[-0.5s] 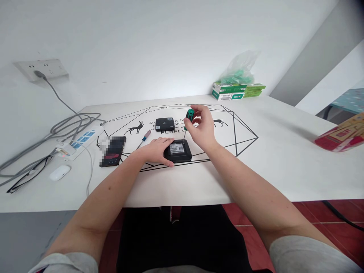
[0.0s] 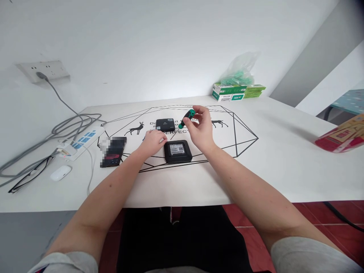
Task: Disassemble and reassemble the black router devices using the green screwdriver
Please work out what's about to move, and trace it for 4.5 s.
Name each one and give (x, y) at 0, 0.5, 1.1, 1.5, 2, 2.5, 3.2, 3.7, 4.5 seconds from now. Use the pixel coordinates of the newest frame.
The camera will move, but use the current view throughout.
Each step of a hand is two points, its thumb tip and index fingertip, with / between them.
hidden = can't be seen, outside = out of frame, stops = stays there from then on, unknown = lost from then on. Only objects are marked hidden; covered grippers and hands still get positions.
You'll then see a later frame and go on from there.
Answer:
green-handled screwdriver: (184, 122) (185, 123) (182, 126) (179, 129) stops
black router with large white label: (178, 152) (178, 152) (187, 156) stops
left hand: (166, 139)/(167, 142) (169, 152)/(169, 141) (180, 171)/(180, 145) (180, 173)/(178, 141) (180, 173)/(178, 142) unknown
right hand: (185, 119)/(192, 109) (185, 120)/(190, 109) (181, 123)/(183, 112) (177, 127)/(177, 116) (182, 127)/(174, 115) (185, 127)/(177, 121) (184, 122)/(176, 119) (174, 127)/(179, 119) (186, 126)/(178, 119)

